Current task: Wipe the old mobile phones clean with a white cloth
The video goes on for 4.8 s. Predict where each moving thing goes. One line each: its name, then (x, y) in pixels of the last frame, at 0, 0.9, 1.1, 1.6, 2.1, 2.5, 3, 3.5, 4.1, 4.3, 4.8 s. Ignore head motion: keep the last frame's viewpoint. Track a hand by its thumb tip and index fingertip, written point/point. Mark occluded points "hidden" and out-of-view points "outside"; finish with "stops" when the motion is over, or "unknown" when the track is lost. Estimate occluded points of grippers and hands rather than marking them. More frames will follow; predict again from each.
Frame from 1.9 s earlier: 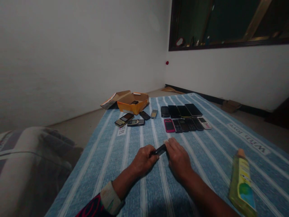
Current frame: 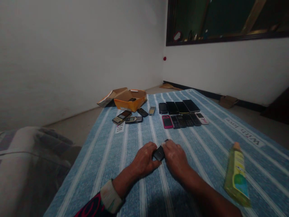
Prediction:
black keypad mobile phone: (161, 153) (162, 150) (161, 150) (165, 152) (168, 150) (163, 145) (163, 144) (165, 143) (162, 146) (164, 144) (165, 143)
small white cloth: hidden hidden (165, 141) (164, 141) (171, 139) (167, 139) (163, 143) (161, 146) stops
left hand: (157, 161)/(158, 156) (158, 161)/(158, 156) (158, 160)/(158, 156) (166, 169)/(164, 162) (161, 155)/(167, 138) (160, 150)/(160, 133) (160, 149)/(160, 137) (160, 151)/(159, 141) stops
right hand: (166, 150)/(162, 149) (173, 145)/(167, 142) (167, 148)/(163, 146) (169, 146)/(162, 145) (176, 144)/(165, 138) (171, 144)/(163, 141) (167, 148)/(163, 144) (166, 151)/(162, 145) (165, 146)/(162, 143) (163, 147)/(159, 143) (164, 150)/(159, 145)

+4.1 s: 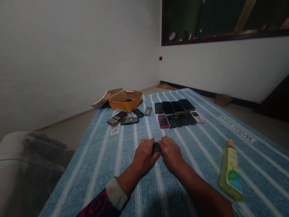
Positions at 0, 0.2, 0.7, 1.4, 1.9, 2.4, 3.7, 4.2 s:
small white cloth: (157, 146) (156, 146) (156, 146) (160, 142) (163, 139) hidden hidden (162, 133)
left hand: (158, 152)/(156, 142) (157, 152)/(156, 142) (156, 152)/(155, 142) (155, 154)/(154, 142) (155, 154)/(154, 142) (155, 154)/(154, 142) (155, 149)/(156, 150) (156, 150)/(156, 152)
right hand: (161, 146)/(158, 144) (159, 148)/(155, 144) (160, 150)/(155, 146) (162, 147)/(157, 145) (164, 146)/(160, 144) (165, 145)/(161, 144) (164, 147)/(156, 141) (166, 141)/(159, 135)

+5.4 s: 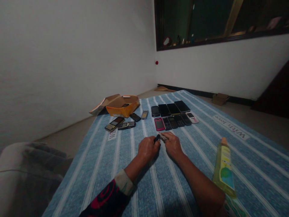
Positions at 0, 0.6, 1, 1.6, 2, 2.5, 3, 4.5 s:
black keypad mobile phone: (157, 139) (156, 136) (154, 140) (153, 143) (149, 145) (147, 145) (146, 149) (147, 155)
small white cloth: (163, 137) (160, 131) (157, 134) (156, 138) (156, 146) (152, 140) hidden hidden
left hand: (158, 140)/(157, 144) (159, 137)/(161, 134) (155, 141)/(156, 138) (153, 143)/(154, 140) (148, 147)/(149, 142) (149, 147)/(149, 144) (145, 154)/(144, 153) (151, 159)/(149, 157)
right hand: (166, 140)/(158, 134) (165, 138)/(157, 129) (161, 140)/(152, 134) (162, 144)/(151, 133) (160, 150)/(148, 140) (157, 146)/(147, 139) (157, 146)/(151, 143) (154, 152)/(150, 153)

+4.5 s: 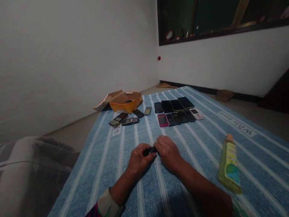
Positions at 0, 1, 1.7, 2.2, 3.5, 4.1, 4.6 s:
black keypad mobile phone: (151, 150) (157, 148) (161, 143) (161, 138) (158, 141) stops
small white cloth: hidden (152, 145) (167, 135) (171, 128) (159, 136) (160, 134) (165, 135)
left hand: (154, 153)/(153, 152) (155, 156)/(150, 138) (163, 149)/(159, 146) (164, 144)/(162, 138) (161, 144)/(160, 137) (162, 143)/(160, 136) (160, 139)/(155, 134)
right hand: (157, 147)/(154, 148) (154, 151)/(152, 152) (171, 137)/(163, 134) (175, 133)/(166, 124) (166, 140)/(156, 137) (168, 139)/(158, 132) (170, 137)/(160, 131)

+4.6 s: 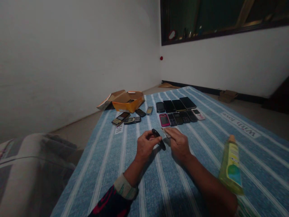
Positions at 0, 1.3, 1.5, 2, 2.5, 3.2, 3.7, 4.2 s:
black keypad mobile phone: (158, 139) (152, 147) (153, 147) (153, 147) (157, 145) stops
small white cloth: (167, 134) (153, 146) (159, 141) (154, 145) (149, 148) (158, 146) (151, 147) (149, 146)
left hand: (161, 138)/(157, 133) (152, 152)/(150, 145) (153, 153)/(150, 146) (153, 152)/(149, 140) (153, 151)/(149, 139) (154, 154)/(150, 140) (153, 150)/(151, 140) (152, 151)/(151, 140)
right hand: (171, 136)/(162, 130) (156, 149)/(151, 148) (161, 146)/(156, 143) (156, 147)/(153, 144) (153, 152)/(148, 149) (162, 151)/(157, 146) (155, 151)/(150, 147) (151, 151)/(148, 147)

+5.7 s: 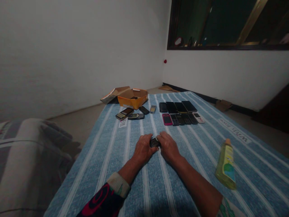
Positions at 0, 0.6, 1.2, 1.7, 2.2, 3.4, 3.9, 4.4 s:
small white cloth: (158, 139) (155, 141) (153, 139) (153, 140) (155, 142) (154, 140) stops
right hand: (159, 141)/(155, 140) (158, 145)/(152, 142) (156, 144)/(150, 141) (156, 145)/(151, 142) (159, 147)/(153, 144) (155, 144)/(152, 142) stops

